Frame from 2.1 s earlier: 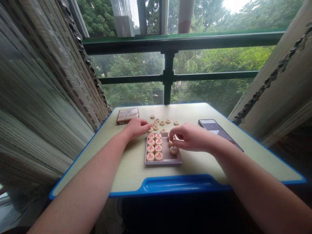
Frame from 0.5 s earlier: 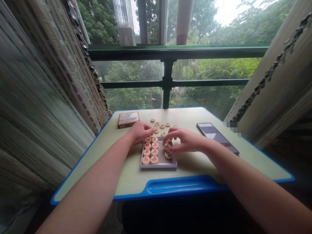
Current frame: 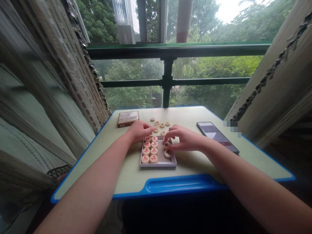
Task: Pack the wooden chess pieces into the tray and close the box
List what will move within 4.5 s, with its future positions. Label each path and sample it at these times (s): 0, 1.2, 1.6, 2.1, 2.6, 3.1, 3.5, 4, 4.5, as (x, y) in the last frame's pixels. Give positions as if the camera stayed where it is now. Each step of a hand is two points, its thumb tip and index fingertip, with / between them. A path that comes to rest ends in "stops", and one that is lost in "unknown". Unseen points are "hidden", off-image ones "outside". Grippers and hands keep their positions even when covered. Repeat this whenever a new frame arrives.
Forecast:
round wooden chess piece: hidden hidden (175, 131) (176, 131) (176, 131) (172, 132) (168, 148) (169, 148) (168, 152)
left hand: (156, 128)/(151, 135) (156, 128)/(153, 134) (156, 129)/(152, 134) (151, 124)/(146, 131) unknown
right hand: (169, 147)/(166, 145) (176, 130)/(177, 129) (175, 132)/(174, 129) (181, 126)/(178, 126) (176, 132)/(175, 130) (174, 135)/(171, 132) (172, 151)/(167, 148) (171, 155)/(167, 151) (172, 139)/(168, 139)

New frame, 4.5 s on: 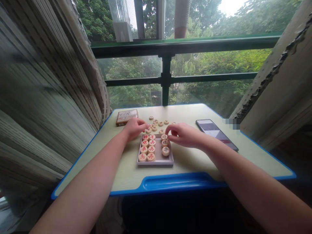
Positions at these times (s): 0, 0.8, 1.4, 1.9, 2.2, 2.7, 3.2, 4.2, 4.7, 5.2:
round wooden chess piece: (161, 131) (172, 132) (174, 136) (173, 138) (168, 154) (167, 156) stops
left hand: (150, 126)/(148, 130) (145, 132)/(149, 134) (142, 130)/(148, 133) (142, 128)/(147, 130) (143, 128)/(148, 130) (144, 128)/(148, 130) (144, 131)/(146, 133) (144, 132)/(144, 135) stops
right hand: (170, 137)/(166, 137) (172, 132)/(170, 131) (174, 137)/(177, 133) (174, 141)/(173, 138) (170, 159)/(168, 153) (171, 162)/(169, 155) (172, 162)/(172, 158) (169, 150)/(161, 151) (170, 156)/(165, 160) (176, 159)/(167, 163)

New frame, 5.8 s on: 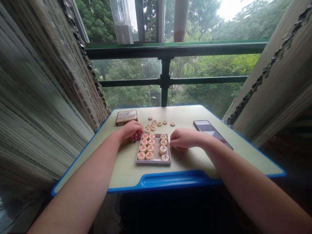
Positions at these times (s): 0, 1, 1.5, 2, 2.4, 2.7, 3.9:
shallow white tray: (154, 150) (158, 144) stops
left hand: (142, 132)/(143, 134) (147, 131)/(145, 132) stops
right hand: (172, 145)/(176, 149) (169, 134)/(171, 139) (166, 145)/(165, 150) (166, 135)/(165, 137) (171, 142)/(165, 143) (173, 150)/(167, 152) (175, 122)/(172, 119)

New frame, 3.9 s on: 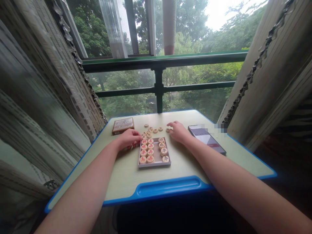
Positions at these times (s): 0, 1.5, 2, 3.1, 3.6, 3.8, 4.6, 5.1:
round wooden chess piece: hidden hidden hidden (152, 133) (152, 134) (153, 133) (154, 132) (160, 135)
left hand: (144, 139)/(142, 141) (141, 133)/(143, 132) (142, 134)/(142, 131) (153, 136)/(151, 131) (153, 138)/(150, 133) (153, 137)/(151, 134) (151, 136)/(153, 130) (141, 130)/(142, 128)
right hand: (170, 129)/(167, 126) (168, 133)/(159, 132) (171, 133)/(162, 131) (155, 135)/(153, 132) (155, 135)/(153, 132) (154, 136)/(152, 133) (154, 135)/(151, 132) (160, 139)/(156, 136)

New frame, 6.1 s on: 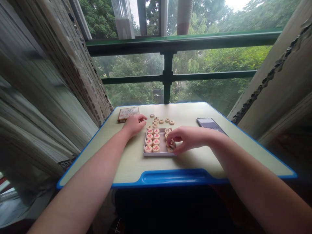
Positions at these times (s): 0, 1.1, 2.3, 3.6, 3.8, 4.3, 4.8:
round wooden chess piece: hidden (157, 120) (157, 120) (154, 119) (152, 117) (148, 114) (150, 118)
left hand: (145, 122)/(147, 120) (145, 122)/(147, 121) (145, 119)/(145, 123) (154, 119)/(154, 117) (154, 116)/(153, 114) (149, 114)/(148, 112) (151, 119)/(150, 118)
right hand: (175, 152)/(170, 147) (174, 146)/(169, 149) (174, 122)/(169, 120) (174, 122)/(165, 117) (173, 121)/(165, 114) (173, 122)/(168, 117) (173, 122)/(168, 122)

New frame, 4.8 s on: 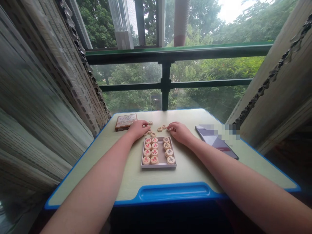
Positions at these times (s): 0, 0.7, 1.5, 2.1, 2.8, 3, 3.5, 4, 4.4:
round wooden chess piece: (151, 123) (151, 123) (151, 123) (148, 123) (145, 122) (154, 125) (161, 136) (162, 138) (163, 139)
left hand: (150, 127)/(148, 126) (152, 128)/(151, 125) (142, 132)/(147, 126) (154, 126)/(154, 124) (148, 125)/(147, 124) (156, 127)/(155, 124) (163, 139)/(162, 136) (163, 141)/(163, 137) (163, 143)/(163, 138)

